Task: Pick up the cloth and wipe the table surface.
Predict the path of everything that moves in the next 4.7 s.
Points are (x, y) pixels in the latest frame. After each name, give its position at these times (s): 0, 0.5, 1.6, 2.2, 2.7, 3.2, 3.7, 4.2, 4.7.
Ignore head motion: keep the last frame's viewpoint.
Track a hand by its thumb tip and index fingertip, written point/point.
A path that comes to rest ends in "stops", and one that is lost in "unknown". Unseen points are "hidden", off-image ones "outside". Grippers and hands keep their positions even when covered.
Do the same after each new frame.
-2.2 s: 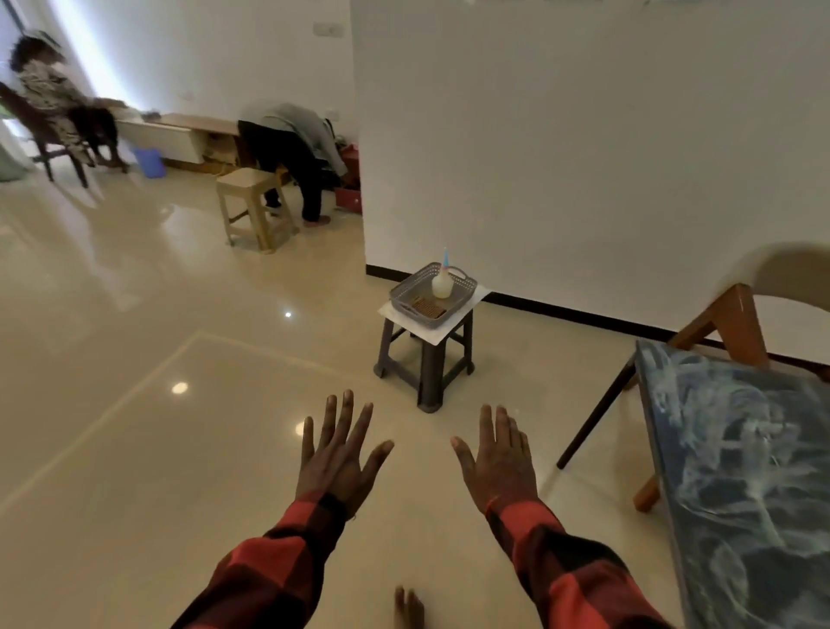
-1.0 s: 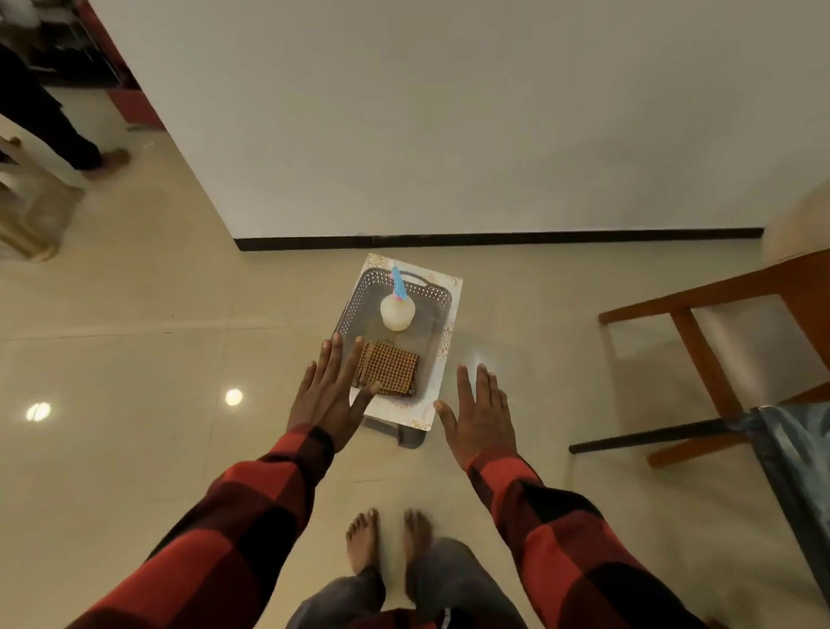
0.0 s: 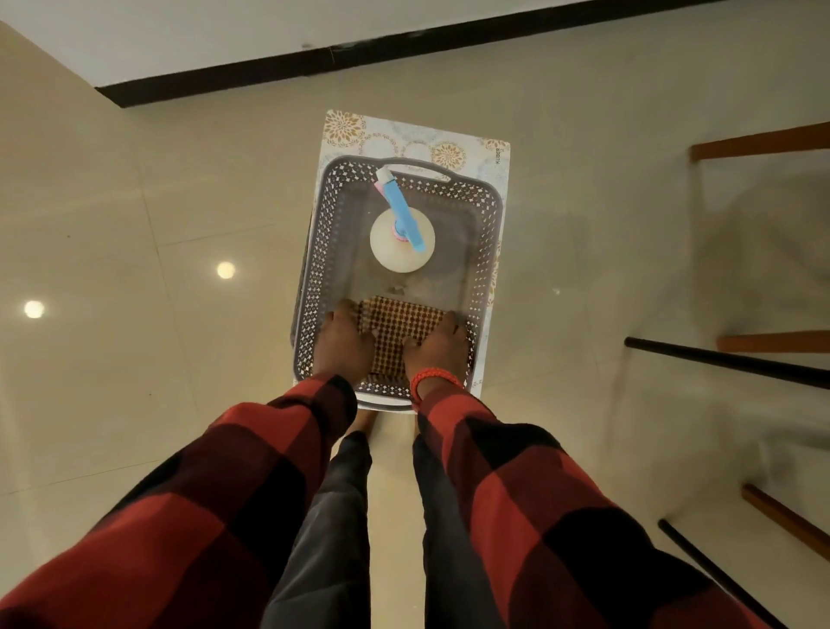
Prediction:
brown checkered cloth: (393, 336) (401, 328) outside outside outside outside outside outside outside
left hand: (369, 336)/(354, 310) (375, 324)/(363, 315) outside outside outside outside outside outside outside
right hand: (411, 340)/(452, 313) (429, 320)/(439, 315) outside outside outside outside outside outside outside

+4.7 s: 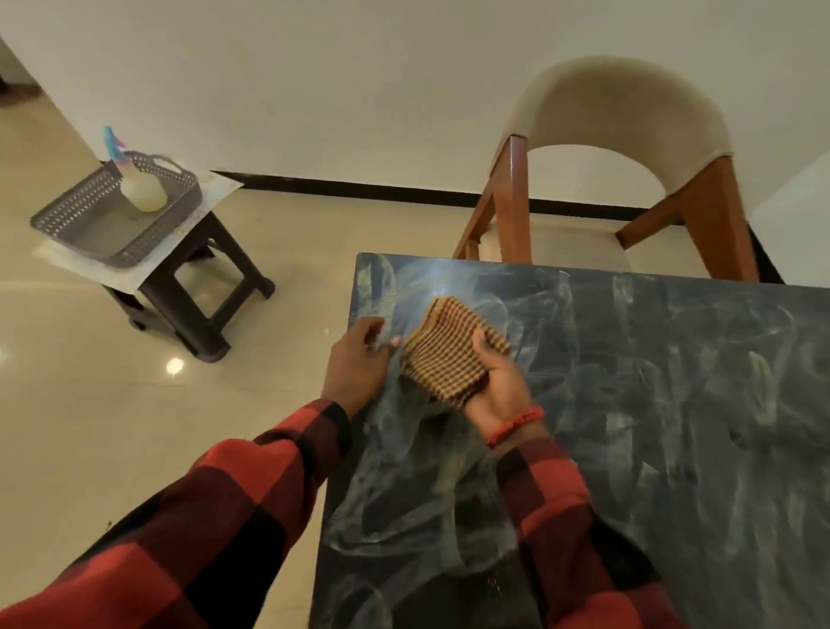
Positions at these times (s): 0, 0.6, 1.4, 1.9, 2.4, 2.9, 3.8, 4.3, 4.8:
brown checkered cloth: (451, 349) (406, 287) (478, 276) (444, 272) (369, 273) (469, 299) (365, 344) (458, 342) (562, 355)
left hand: (398, 339)/(386, 323) (372, 315)/(364, 301) (352, 289)/(365, 305) (340, 273)/(358, 289) (322, 276)/(332, 284) (346, 322)/(358, 323) (294, 324)/(312, 334) (361, 336)/(374, 345) (359, 350)/(362, 349)
right hand: (468, 335)/(446, 324) (389, 296)/(402, 267) (453, 277)/(463, 251) (422, 275)/(434, 246) (346, 290)/(353, 258) (444, 305)/(462, 279) (337, 371)/(341, 335) (436, 358)/(444, 325) (536, 364)/(550, 332)

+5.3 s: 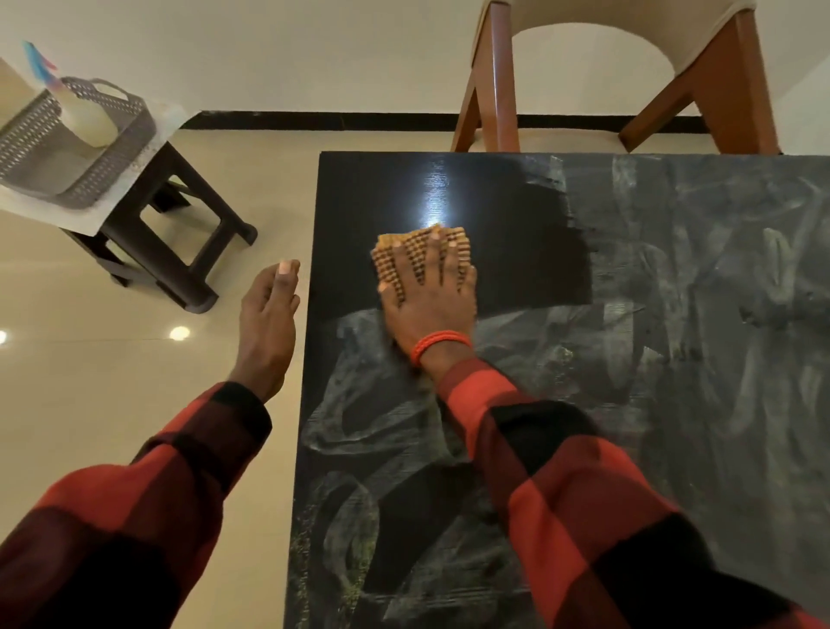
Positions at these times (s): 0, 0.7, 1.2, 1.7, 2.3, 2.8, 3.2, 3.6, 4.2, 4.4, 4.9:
brown checkered cloth: (421, 263) (494, 301) (540, 316) (350, 367) (576, 393) (428, 398) (329, 450) (337, 340) (428, 442) (550, 458) (414, 494)
left hand: (285, 264)/(303, 261) (291, 308)/(310, 311) (284, 314)/(314, 329) (275, 346)/(305, 365) (271, 399)/(297, 395) (251, 404)/(278, 386) (229, 408)/(268, 388) (222, 416)/(263, 394) (260, 478)/(282, 436) (277, 489)/(313, 492) (286, 494)/(318, 467)
right hand: (389, 291)/(401, 249) (463, 321)/(478, 279) (503, 326)/(526, 288) (319, 406)/(327, 355) (538, 409)/(556, 361) (390, 425)/(405, 372) (291, 486)/(303, 426) (301, 366)/(317, 317) (398, 475)/(408, 421) (514, 475)/(533, 424) (371, 530)/(390, 467)

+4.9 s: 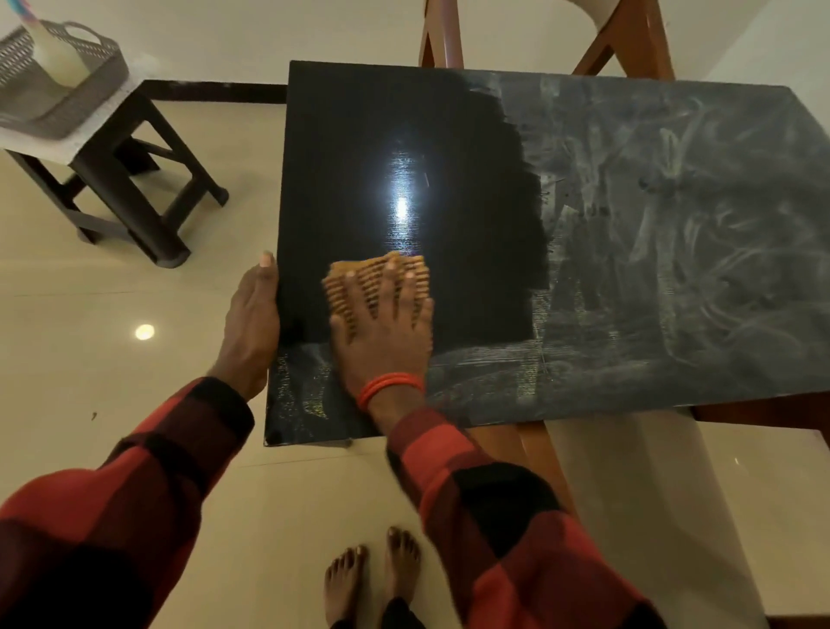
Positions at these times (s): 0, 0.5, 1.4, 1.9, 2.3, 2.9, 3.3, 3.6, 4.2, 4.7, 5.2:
brown checkered cloth: (376, 293) (417, 315) (329, 380) (299, 337) (363, 368) (533, 332) (526, 339) (529, 345) (550, 382) (577, 414) (744, 470)
left hand: (269, 255)/(294, 269) (258, 288)/(274, 292) (225, 318)/(260, 324) (202, 318)/(237, 322) (234, 327)/(254, 321) (418, 373)/(403, 325) (454, 376)/(459, 329) (479, 370)/(488, 334) (513, 348)/(490, 314) (550, 376)/(530, 315) (709, 421)/(669, 402)
right hand: (341, 318)/(356, 275) (385, 342)/(396, 300) (287, 416)/(303, 361) (253, 371)/(272, 320) (332, 398)/(345, 348) (496, 341)/(526, 304) (494, 372)/(511, 328) (527, 352)/(509, 338) (632, 361)/(559, 333) (679, 408)/(591, 355) outside/(795, 465)

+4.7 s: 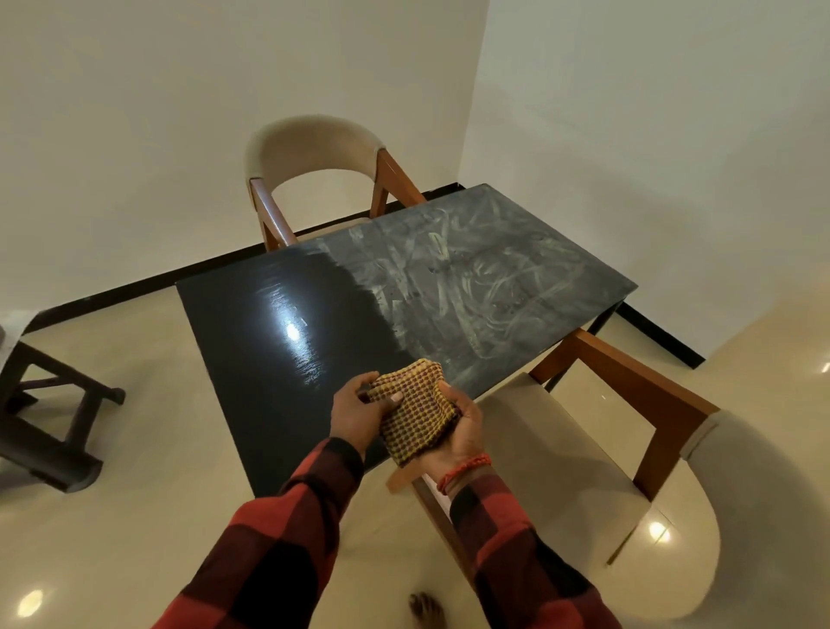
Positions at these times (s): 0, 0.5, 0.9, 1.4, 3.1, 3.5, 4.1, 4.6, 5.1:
brown checkered cloth: (412, 409) (475, 396) (637, 423) (803, 421) (567, 257) (504, 248) (452, 278) (401, 299) (445, 370)
left hand: (398, 399)/(381, 376) (454, 385)/(450, 385) (618, 412)/(596, 387) (777, 403)/(746, 382) (560, 266)/(543, 270) (509, 252)/(498, 260) (465, 275)/(459, 284) (490, 360)/(482, 372) (502, 371)/(488, 370)
right hand: (430, 386)/(405, 382) (494, 393)/(484, 385) (673, 423)/(663, 417) outside (575, 237)/(565, 249) unknown

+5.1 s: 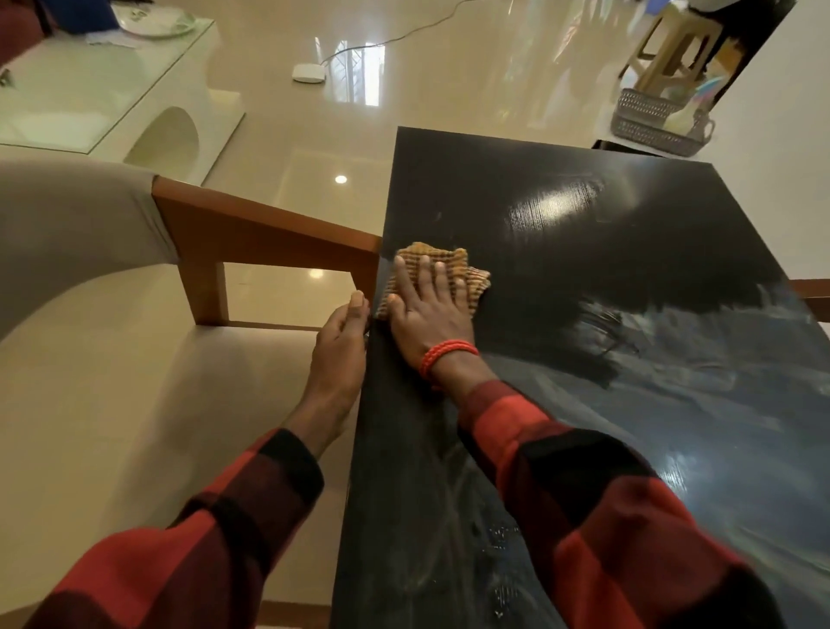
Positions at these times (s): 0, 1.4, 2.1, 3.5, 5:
brown checkered cloth: (432, 281) (558, 322) (512, 336) (593, 409) (672, 483)
left hand: (359, 295)/(383, 303) (471, 341)/(477, 302) (425, 323)/(442, 294) (413, 410)/(429, 375) (381, 476)/(384, 429)
right hand: (394, 293)/(402, 256) (517, 324)/(529, 290) (469, 342)/(483, 302) (541, 411)/(562, 364) (616, 480)/(643, 432)

